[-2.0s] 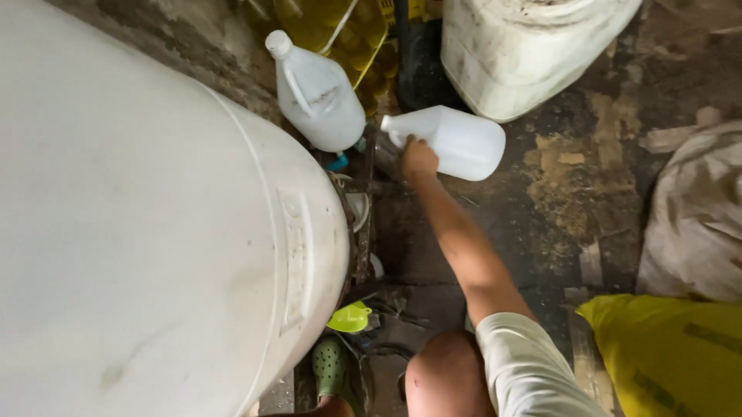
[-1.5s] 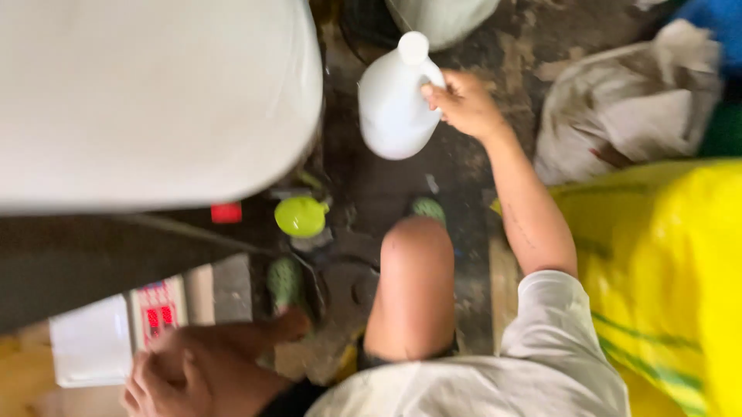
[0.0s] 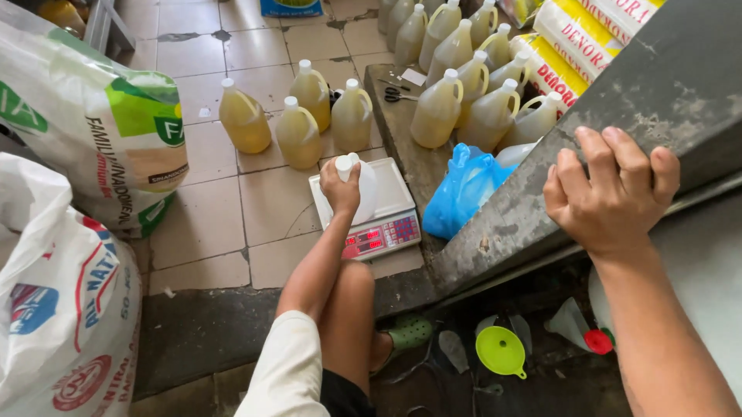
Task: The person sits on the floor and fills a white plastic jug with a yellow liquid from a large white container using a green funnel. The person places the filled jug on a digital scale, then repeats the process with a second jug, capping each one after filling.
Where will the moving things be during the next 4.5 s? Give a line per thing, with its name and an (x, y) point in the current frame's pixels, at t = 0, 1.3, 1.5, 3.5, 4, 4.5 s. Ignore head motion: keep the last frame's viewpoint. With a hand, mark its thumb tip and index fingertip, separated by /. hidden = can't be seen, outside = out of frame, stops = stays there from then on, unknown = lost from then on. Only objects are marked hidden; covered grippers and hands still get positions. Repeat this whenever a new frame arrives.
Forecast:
plain white plastic jug: (355, 193) (370, 182) (356, 197) stops
white jug cap: (344, 164) (362, 159) (361, 158) hidden hidden hidden
left hand: (357, 163)/(339, 158) (386, 182)/(364, 160) (405, 194)/(396, 178) (410, 270)/(415, 246) (417, 263)/(420, 251) (384, 168)/(389, 152)

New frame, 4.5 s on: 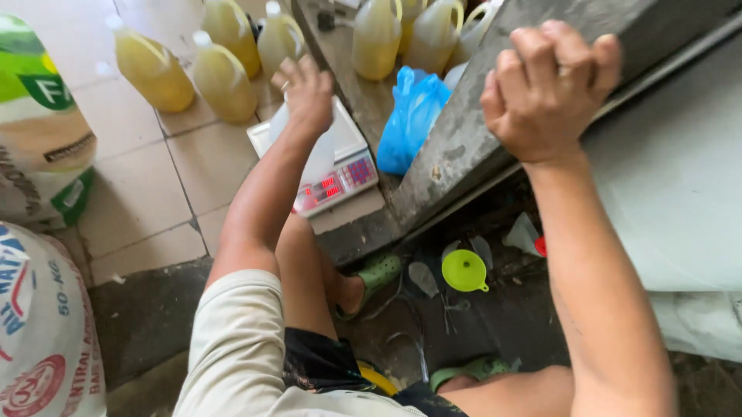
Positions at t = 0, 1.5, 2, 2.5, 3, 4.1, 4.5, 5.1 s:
plain white plastic jug: (304, 141) (438, 316) (436, 316) (446, 298) (439, 312) (459, 312) (466, 308) (471, 315)
white jug cap: hidden hidden hidden (396, 266) (385, 285) (402, 292) (396, 287) (395, 293)
left hand: (324, 102)/(326, 84) (463, 277)/(460, 259) (447, 252)/(429, 253) (403, 275)/(397, 260) (396, 288)/(386, 279) (411, 299)/(397, 292) (408, 286)/(389, 297) (406, 298)/(392, 290)
right hand: (493, 77)/(508, 54) (448, 276)/(454, 281) (431, 270)/(442, 273) (408, 282)/(418, 279) (398, 302)/(410, 294) (419, 307)/(428, 299) (427, 296)/(439, 292) (427, 305)/(435, 298)

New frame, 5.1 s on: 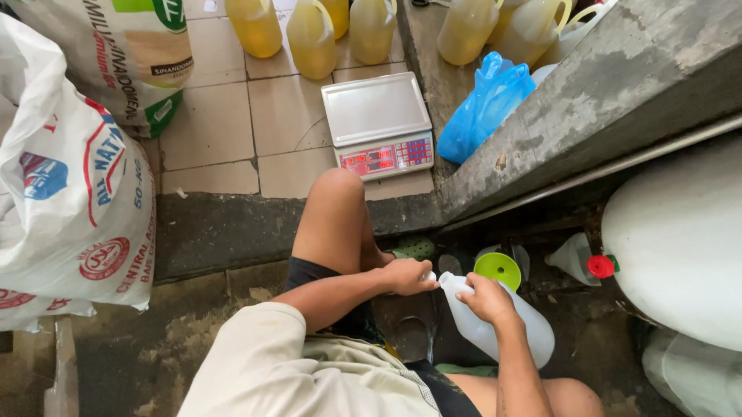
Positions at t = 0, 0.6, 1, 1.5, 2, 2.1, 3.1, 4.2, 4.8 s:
plain white plastic jug: (499, 322) (502, 324) (493, 323) (490, 322) (489, 323) (487, 324) (489, 319) (486, 320) (472, 322)
left hand: (440, 285)/(426, 274) (440, 283)/(442, 269) (442, 284)/(442, 274) (445, 280)/(440, 275) (447, 277)/(434, 280) (447, 276)/(432, 282) (441, 292)/(434, 269) (442, 272)/(423, 281) (439, 278)/(432, 265)
right hand: (459, 297)/(468, 293) (456, 299)/(465, 295) (451, 298)/(460, 294) (452, 296)/(463, 296) (450, 295)/(463, 296) (447, 296)/(460, 297) (446, 296)/(457, 296) (440, 290)/(452, 291) (444, 287)/(452, 283)

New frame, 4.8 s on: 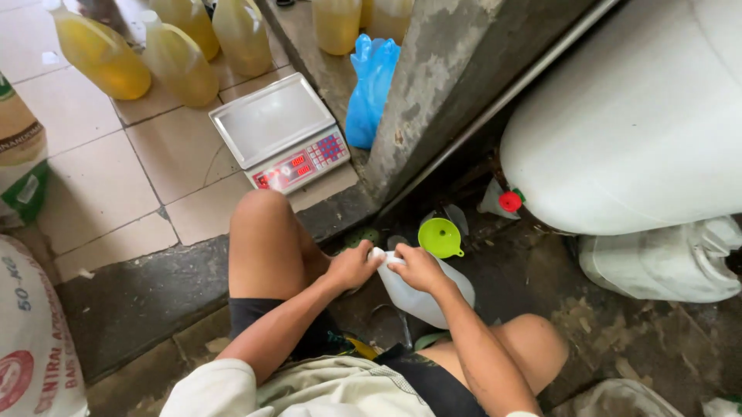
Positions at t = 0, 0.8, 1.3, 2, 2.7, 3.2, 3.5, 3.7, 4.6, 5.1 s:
plain white plastic jug: (427, 290) (414, 280) (405, 270) (331, 286) (211, 242) (218, 227) (224, 223) (207, 215) stops
white jug cap: (377, 254) (376, 261) (374, 252) (308, 278) (170, 225) (184, 197) (191, 201) (180, 196) stops
left hand: (384, 261)/(374, 252) (383, 268)/(378, 256) (385, 263)/(375, 249) (353, 275)/(333, 244) (188, 210)/(171, 220) (195, 193)/(176, 199) (215, 220)/(183, 223) (267, 258)/(246, 262) (350, 178)/(355, 173) unknown
right hand: (390, 268)/(397, 262) (389, 274)/(395, 267) (392, 266)/(399, 261) (427, 278)/(424, 276) (433, 294)/(430, 289) (427, 288)/(425, 288) (436, 293)/(434, 291) (434, 293)/(434, 288) (406, 289)/(416, 287) (399, 270)/(391, 260)

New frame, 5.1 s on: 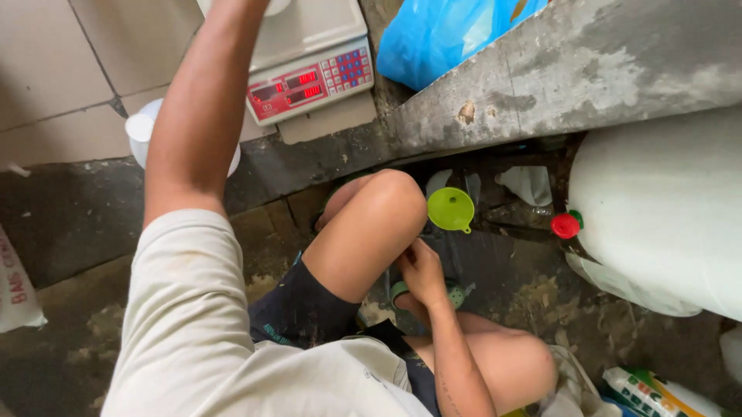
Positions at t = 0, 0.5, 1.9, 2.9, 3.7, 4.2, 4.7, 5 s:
white plastic jug with yellow label: (271, 5) (275, 10) (396, 262) (403, 287) (399, 276) (395, 260) (438, 273) (501, 277)
white jug cap: hidden hidden (394, 196) (383, 233) (347, 177) (336, 148) (352, 100) (352, 100)
right hand: (403, 253)/(396, 238) (410, 247)/(410, 240) (401, 227)/(405, 220) (393, 253)/(395, 252) (394, 255)/(396, 253) (397, 247)/(399, 244) (445, 265)/(454, 256) (500, 273)/(510, 270)

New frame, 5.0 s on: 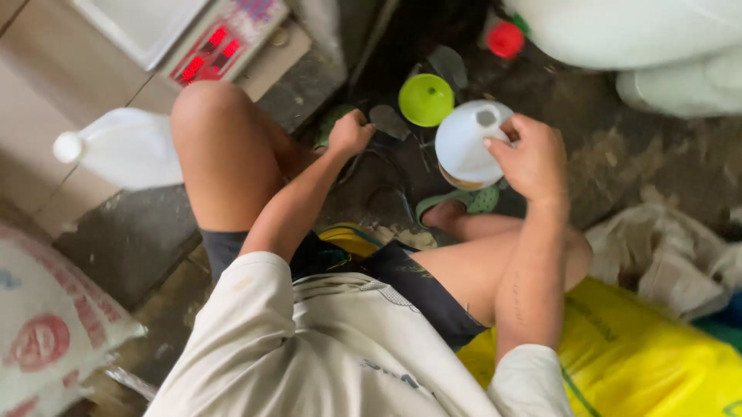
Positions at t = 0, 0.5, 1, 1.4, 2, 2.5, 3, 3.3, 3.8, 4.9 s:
white plastic jug with yellow label: (474, 144) (501, 137) (466, 141) (436, 152) (407, 165) (416, 154) (408, 165) (401, 163) (414, 138) (428, 124)
green funnel: (425, 100) (414, 98) (376, 72) (370, 114) (397, 94) (397, 74) (417, 83) (456, 101) (465, 72) (502, 60)
left hand: (376, 126)/(364, 124) (391, 109)/(389, 114) (342, 99)/(347, 105) (310, 112)/(302, 122) (347, 78)/(339, 76) (323, 61)/(308, 69) (361, 64)/(359, 70) (427, 77)/(417, 72) (423, 51)/(412, 55) (481, 57)/(455, 38)
right hand: (486, 142)/(499, 133) (513, 139)/(517, 137) (476, 142)/(480, 138) (437, 141)/(446, 142) (412, 147)/(420, 138) (421, 138)/(433, 141) (424, 138)/(429, 137) (453, 122)/(424, 134) (445, 101)/(438, 112) (432, 87)/(428, 84)

